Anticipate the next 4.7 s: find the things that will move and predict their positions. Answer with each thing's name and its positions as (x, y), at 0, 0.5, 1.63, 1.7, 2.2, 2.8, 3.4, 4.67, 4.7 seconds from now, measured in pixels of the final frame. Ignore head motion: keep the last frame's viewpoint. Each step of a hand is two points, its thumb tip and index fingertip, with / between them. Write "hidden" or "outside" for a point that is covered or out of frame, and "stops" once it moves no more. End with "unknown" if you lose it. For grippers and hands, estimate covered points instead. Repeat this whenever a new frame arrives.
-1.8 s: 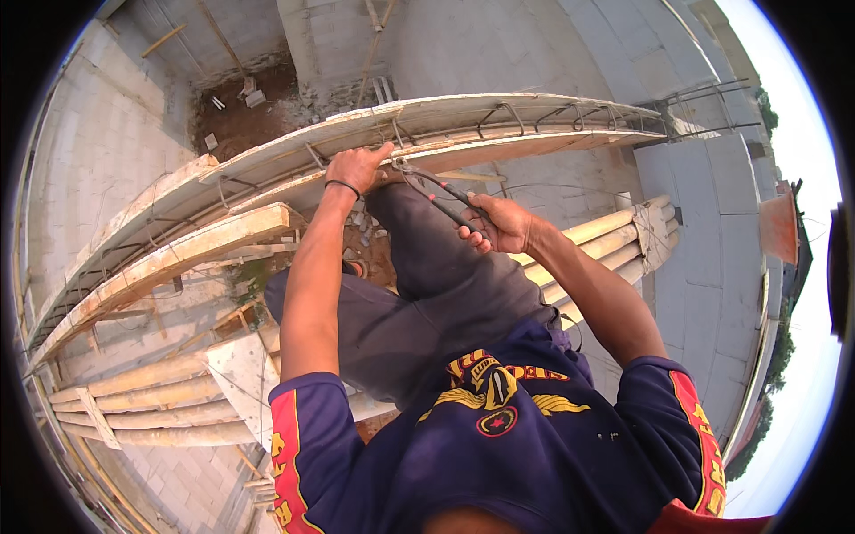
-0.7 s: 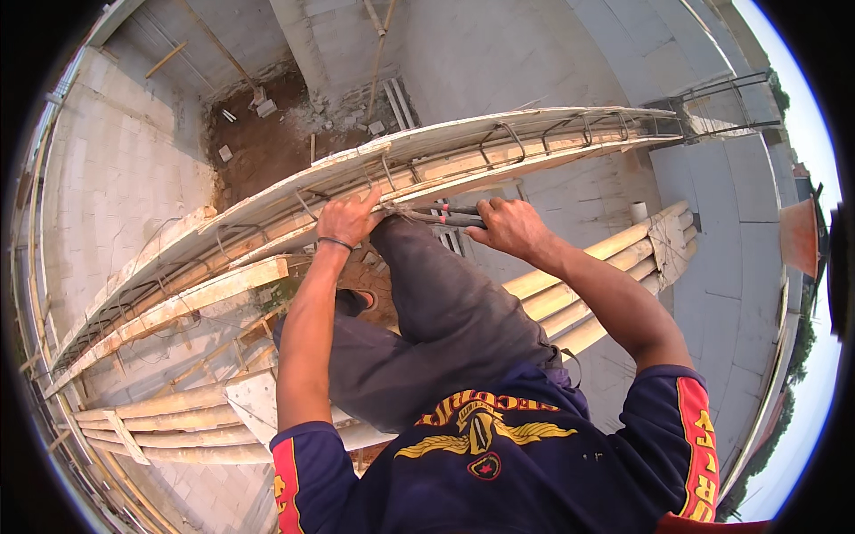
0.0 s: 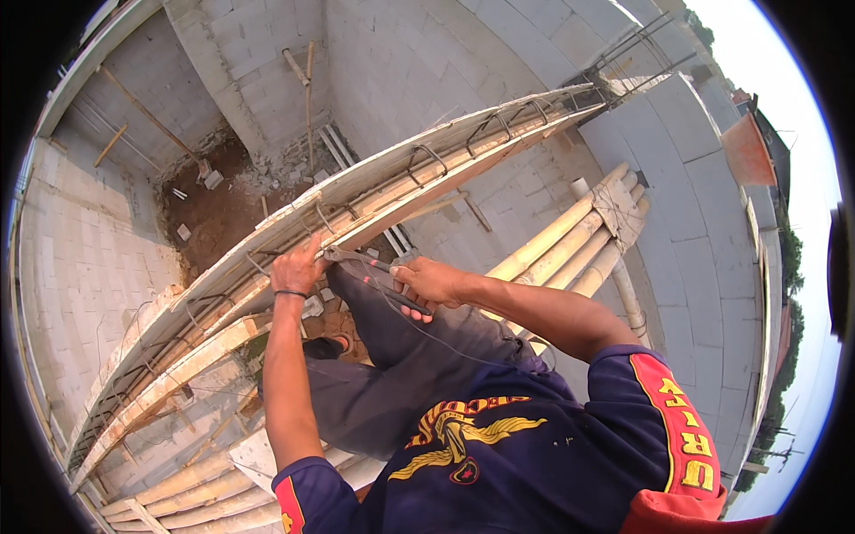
left hand: (323, 262)/(316, 234) (327, 261)/(318, 233) (326, 264)/(321, 237) (319, 260)/(321, 237) (351, 255)/(368, 257) (352, 261)/(374, 264) (345, 261)/(370, 260) (358, 252)/(372, 265) (358, 254)/(373, 265)
right hand: (393, 269)/(399, 291) (404, 298)/(412, 264) (405, 267)/(393, 311) (405, 266)/(394, 308) (398, 300)/(408, 301) (395, 301)/(404, 315) (399, 293)/(401, 312) (409, 270)/(411, 306) (409, 270)/(410, 308)

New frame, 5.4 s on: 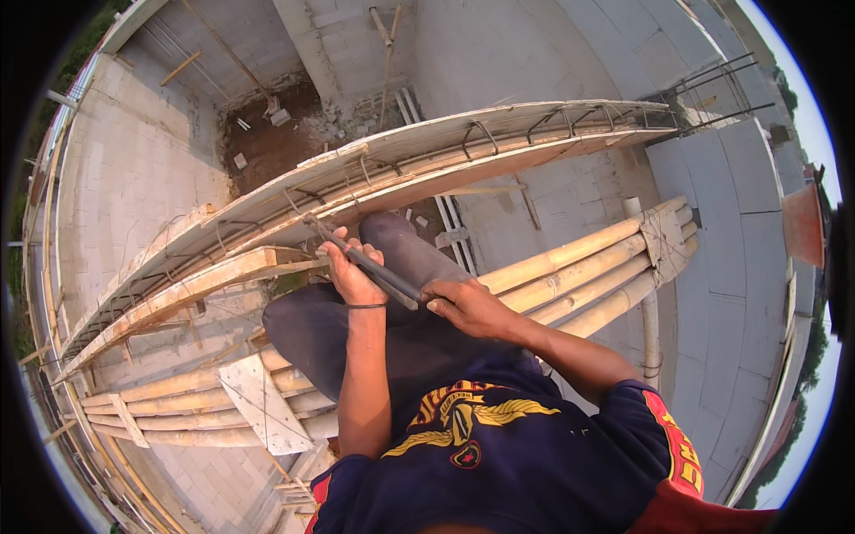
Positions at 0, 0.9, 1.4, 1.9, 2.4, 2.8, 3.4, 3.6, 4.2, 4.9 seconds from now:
long-handled steel pincers: (358, 258) (387, 261) (414, 259) (501, 122) (505, 135) stops
thin tie wire: hidden hidden (401, 330) (366, 233) (375, 297) (325, 287) (356, 239) (350, 238) (331, 214) (206, 174)
left hand: (322, 243)/(344, 227) (375, 262)/(376, 243) (307, 299)/(336, 299) (367, 248)/(395, 261) (248, 291)/(289, 294) (208, 284)/(236, 265) (219, 292)/(221, 285) (193, 286)/(193, 277) (221, 280)/(225, 274) (153, 253)/(147, 257)
right hand: (430, 303)/(428, 296) (435, 297)/(411, 264) (470, 278)/(430, 248) (506, 150)/(517, 124) (447, 292)/(441, 277) (415, 291)/(416, 290) (403, 278)/(405, 281) (402, 274)/(403, 278) (355, 256)/(360, 266) (243, 205)/(256, 206)

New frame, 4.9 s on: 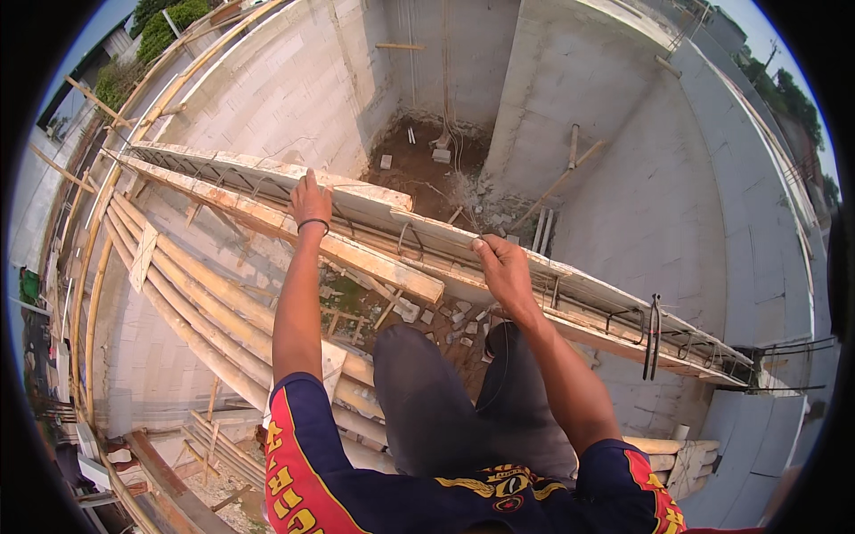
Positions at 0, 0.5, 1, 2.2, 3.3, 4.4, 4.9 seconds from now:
thin tie wire: (448, 180) (438, 160) (575, 137) (623, 267) (499, 387) (439, 201) (463, 150)
left hand: (326, 183)/(316, 180) (290, 169)/(286, 171) (273, 161)/(270, 164) (456, 262)/(490, 276) (309, 159)/(315, 183) unknown
right hand: (475, 243)/(478, 252) (515, 213)/(506, 223) (675, 217)/(660, 221) (646, 329)/(631, 326) (560, 443)/(553, 438) (551, 398)/(552, 388) (642, 361)/(630, 361)

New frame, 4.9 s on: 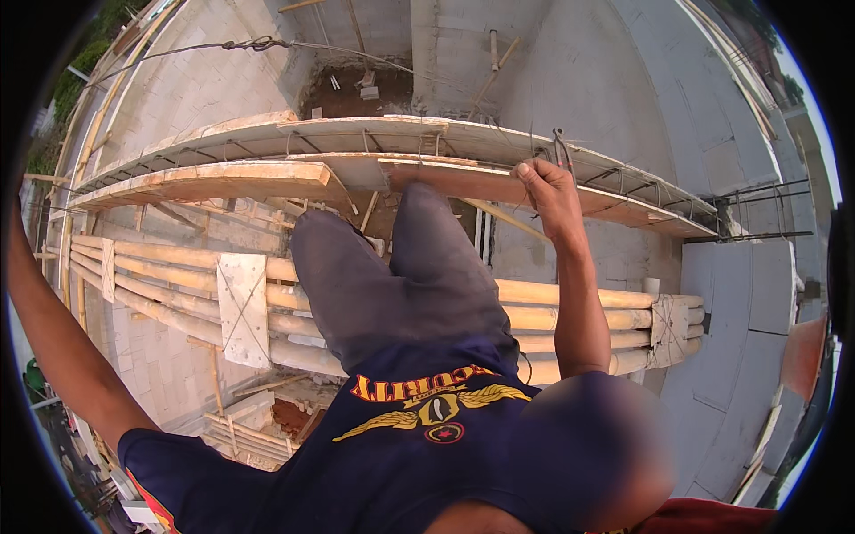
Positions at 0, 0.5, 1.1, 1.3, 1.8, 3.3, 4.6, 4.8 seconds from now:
thin tie wire: (265, 44) (313, 141) (384, 267) (380, 253) (398, 238) (408, 269) (408, 273) (406, 284)
right hand: (521, 167)/(513, 175) (397, 174)/(377, 179) (464, 287)/(453, 279) (479, 290)/(470, 285) (413, 279)/(404, 265) (417, 265)/(420, 283) (409, 279)/(425, 273) (409, 300)/(404, 303)

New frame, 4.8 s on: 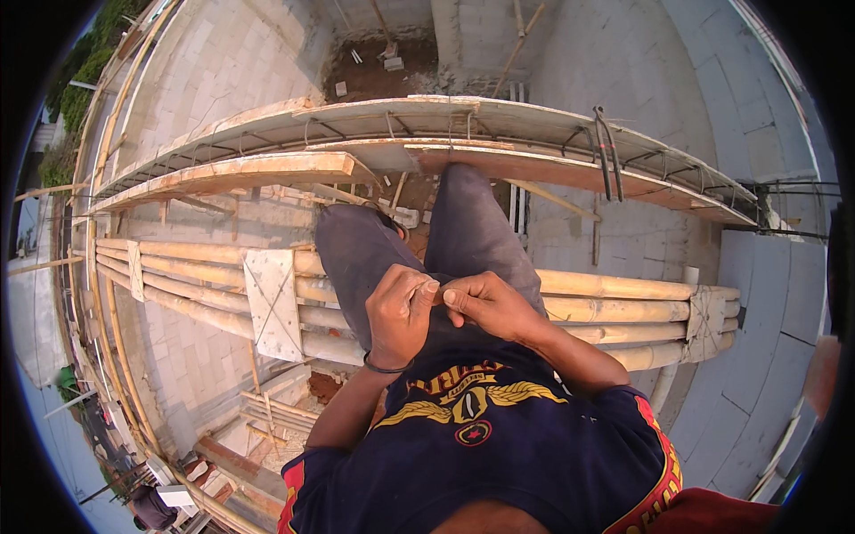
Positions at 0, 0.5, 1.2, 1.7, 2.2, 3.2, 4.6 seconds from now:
thin tie wire: (440, 290) (429, 283) (438, 283) (437, 295) (433, 309) (449, 318) (453, 311)
left hand: (437, 278)/(431, 281) (423, 272)/(428, 292) (432, 283)/(426, 268) (432, 280)/(434, 303) (404, 267)/(444, 308) (438, 312)/(446, 321) (453, 314)/(444, 309)
right hand: (443, 306)/(438, 306) (449, 298)/(435, 285) (446, 288)/(448, 287) (459, 304)/(444, 291) (462, 309)/(444, 298) (454, 331)/(457, 307) (456, 315)/(467, 310)

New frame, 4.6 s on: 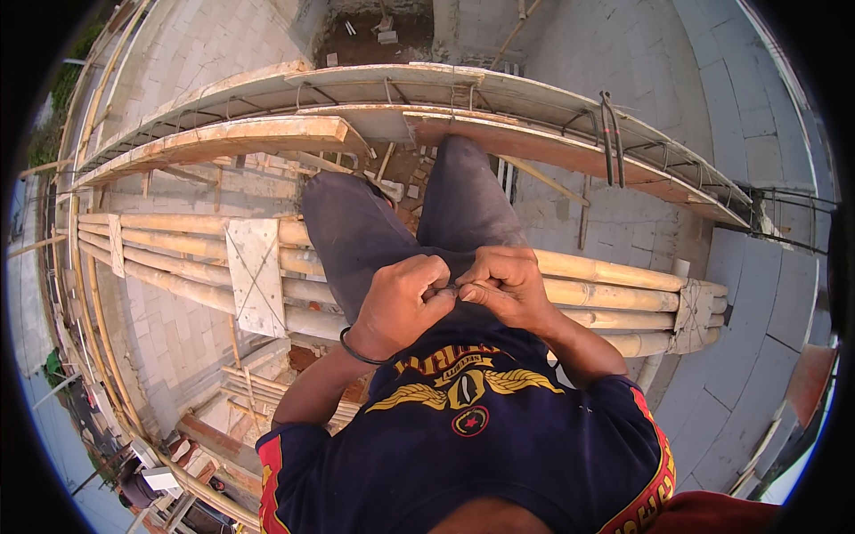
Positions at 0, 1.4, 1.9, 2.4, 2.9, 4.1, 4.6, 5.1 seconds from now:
left hand: (452, 292)/(443, 286) (464, 310)/(445, 304) (442, 288)/(429, 286) (429, 279)/(422, 273) (429, 286)/(427, 282) (450, 327)/(433, 323) (442, 313)/(432, 318) (425, 283)/(415, 283)
right hand: (457, 293)/(468, 287) (458, 268)/(477, 289) (461, 269)/(465, 257) (453, 287)/(461, 278) (451, 291)/(460, 309) (460, 278)/(473, 288) (458, 290)/(461, 266) (449, 299)/(461, 296)

